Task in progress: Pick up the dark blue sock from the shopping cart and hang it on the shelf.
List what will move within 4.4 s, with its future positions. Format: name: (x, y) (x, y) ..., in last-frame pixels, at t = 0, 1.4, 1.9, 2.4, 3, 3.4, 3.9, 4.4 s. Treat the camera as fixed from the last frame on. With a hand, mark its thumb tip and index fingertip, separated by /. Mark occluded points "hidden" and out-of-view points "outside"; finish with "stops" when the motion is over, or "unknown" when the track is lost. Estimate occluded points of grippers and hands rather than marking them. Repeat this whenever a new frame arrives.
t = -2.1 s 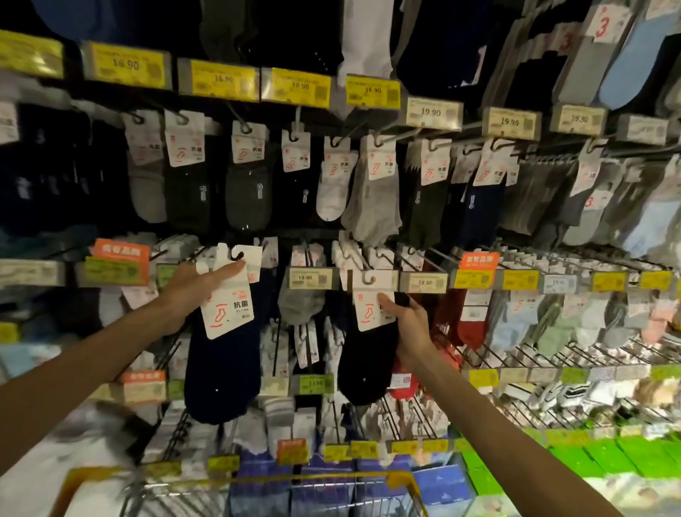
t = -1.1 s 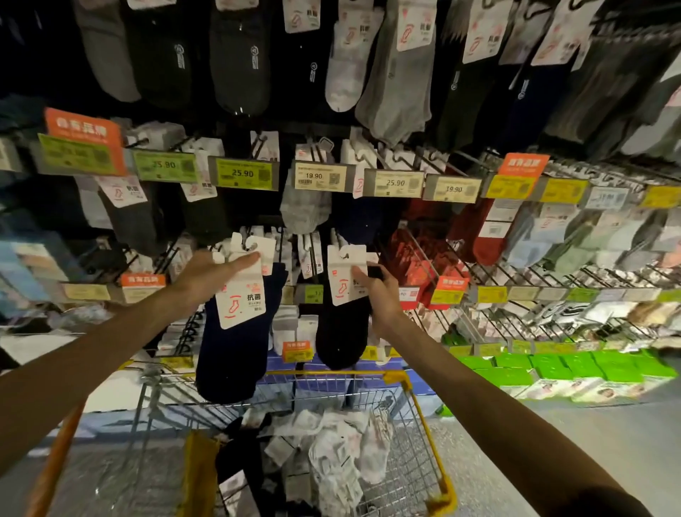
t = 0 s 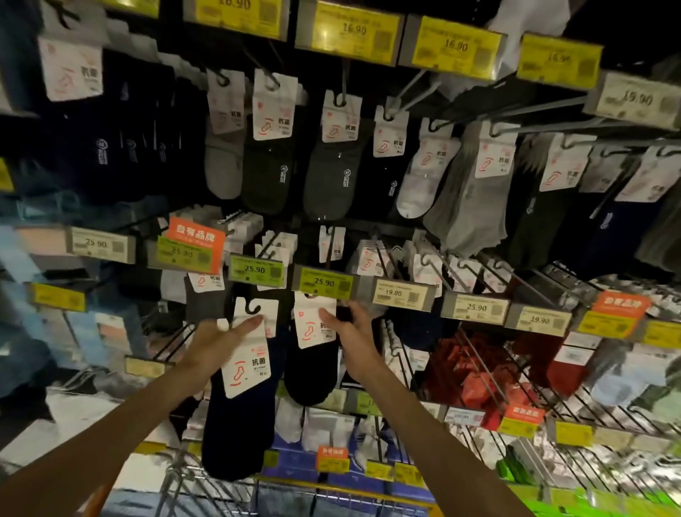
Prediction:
black sock pack with white tag: (312, 354) (322, 300) (328, 279) (326, 258) (335, 263) stops
dark blue sock pack with white tag: (240, 407) (272, 386) (276, 384) (290, 371) (318, 385) (363, 404) (406, 459) (458, 447)
dark blue sock pack with white tag: (278, 346) hidden hidden hidden hidden (338, 358) (372, 434) (412, 423)
left hand: (262, 318)/(253, 334) (290, 310)/(285, 320) (292, 314)/(289, 321) (304, 314)/(298, 321) (320, 316)/(316, 320) (364, 326)/(355, 342) (401, 394)/(393, 389) (418, 389)/(429, 380)
right hand: (317, 315)/(323, 302) (339, 283)/(341, 286) (325, 287)/(328, 287) (322, 264)/(324, 257) (338, 313)/(331, 310) (354, 377)/(381, 329) (405, 426)/(427, 406) (462, 410)/(469, 393)

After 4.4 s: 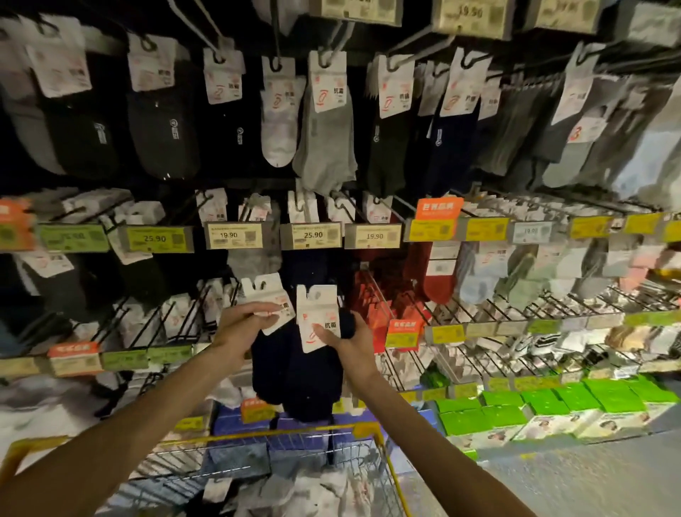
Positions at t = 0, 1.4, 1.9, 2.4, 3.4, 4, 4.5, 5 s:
dark blue sock pack with white tag: (317, 362) (306, 278) (307, 272) (308, 267) hidden hidden hidden hidden
dark blue sock pack with white tag: (271, 352) (241, 290) (212, 298) (270, 300) (304, 301) (303, 285) (306, 279) (309, 274)
left hand: (278, 321)/(283, 310) (232, 271)/(244, 257) (213, 278)/(205, 273) (264, 272)/(275, 268) (299, 274)/(304, 266) (301, 253)/(296, 242) unknown
right hand: (316, 330)/(329, 316) (313, 243)/(319, 236) unknown

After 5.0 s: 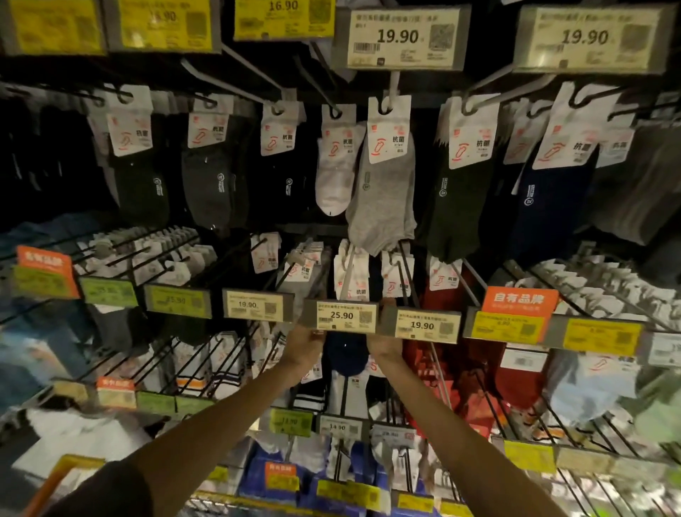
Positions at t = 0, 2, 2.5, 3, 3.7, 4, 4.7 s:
right hand: (372, 324)/(369, 325) outside outside outside outside outside outside

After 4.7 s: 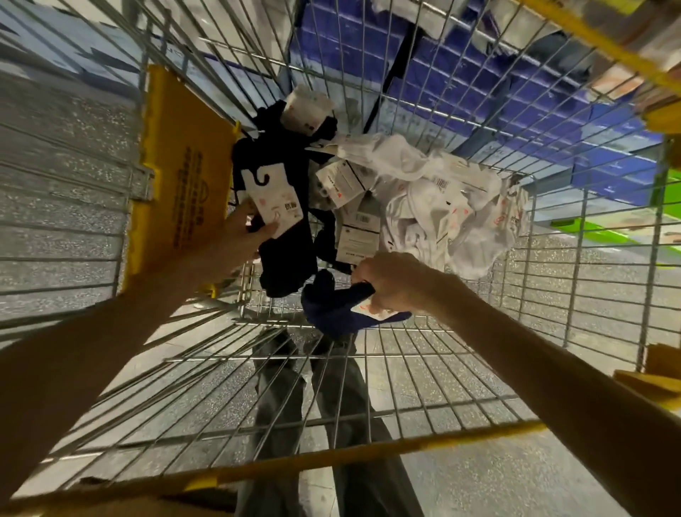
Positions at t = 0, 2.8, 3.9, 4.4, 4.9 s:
dark blue sock pack with white tag: (346, 306) (235, 257) hidden hidden hidden
black sock pack with white tag: (282, 235) (187, 209) hidden hidden hidden
left hand: (286, 225)/(271, 208) (246, 207)/(235, 211) unknown
right hand: (373, 306)/(354, 289) (454, 147)/(455, 110) unknown

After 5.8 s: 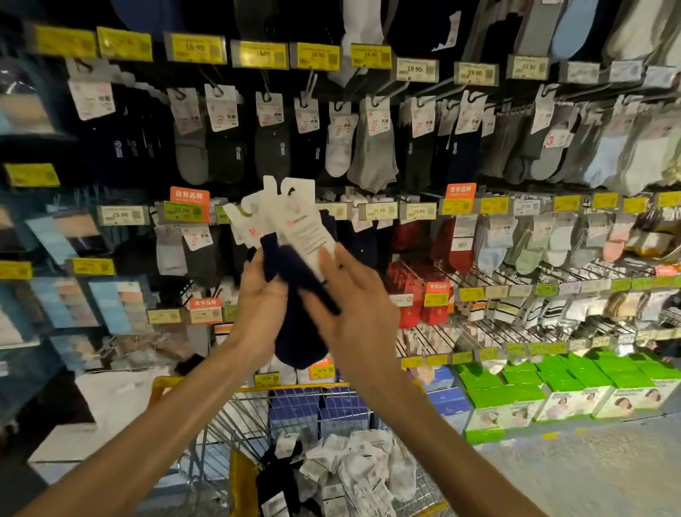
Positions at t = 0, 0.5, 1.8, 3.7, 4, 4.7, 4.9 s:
dark blue sock pack with white tag: (303, 267) (333, 297) (387, 296) hidden (363, 246) hidden hidden
dark blue sock pack with white tag: (298, 325) (296, 303) (364, 299) (335, 277) (339, 278) (363, 279) (378, 268)
black sock pack with white tag: (248, 235) (255, 256) (357, 265) (320, 257) (324, 256) (343, 259) (340, 272)
left hand: (293, 260)/(292, 238) (293, 263)/(291, 247) (379, 269)/(375, 266) (338, 259)/(336, 255) (345, 258)/(341, 255) (346, 249)/(355, 257) (336, 259)/(342, 259)
right hand: (306, 282)/(319, 249) (323, 294)/(329, 254) (384, 269)/(384, 262) unknown

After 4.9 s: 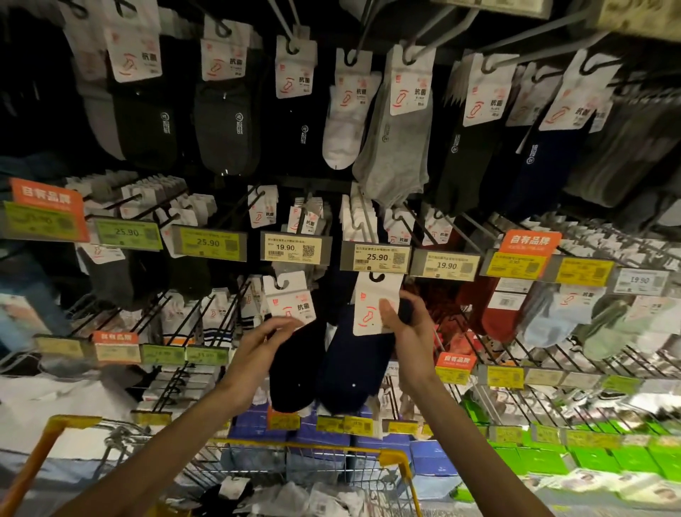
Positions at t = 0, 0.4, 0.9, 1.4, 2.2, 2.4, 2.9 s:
dark blue sock pack with white tag: (360, 350) (362, 337) (354, 305) stops
black sock pack with white tag: (295, 350) (285, 354) (288, 356) (268, 364) (199, 343) (196, 325) (198, 317)
left hand: (293, 325)/(304, 326) (286, 341)/(291, 319) (290, 344)/(297, 320) (267, 355)/(263, 323) (201, 338)/(199, 284) (197, 320)/(196, 270) (199, 316)/(197, 266)
right hand: (381, 304)/(387, 296) (373, 302)/(379, 287) (368, 269)/(373, 257) (364, 270)/(391, 263) (218, 284)/(225, 289) (216, 263)/(213, 269) (224, 261)/(217, 277)

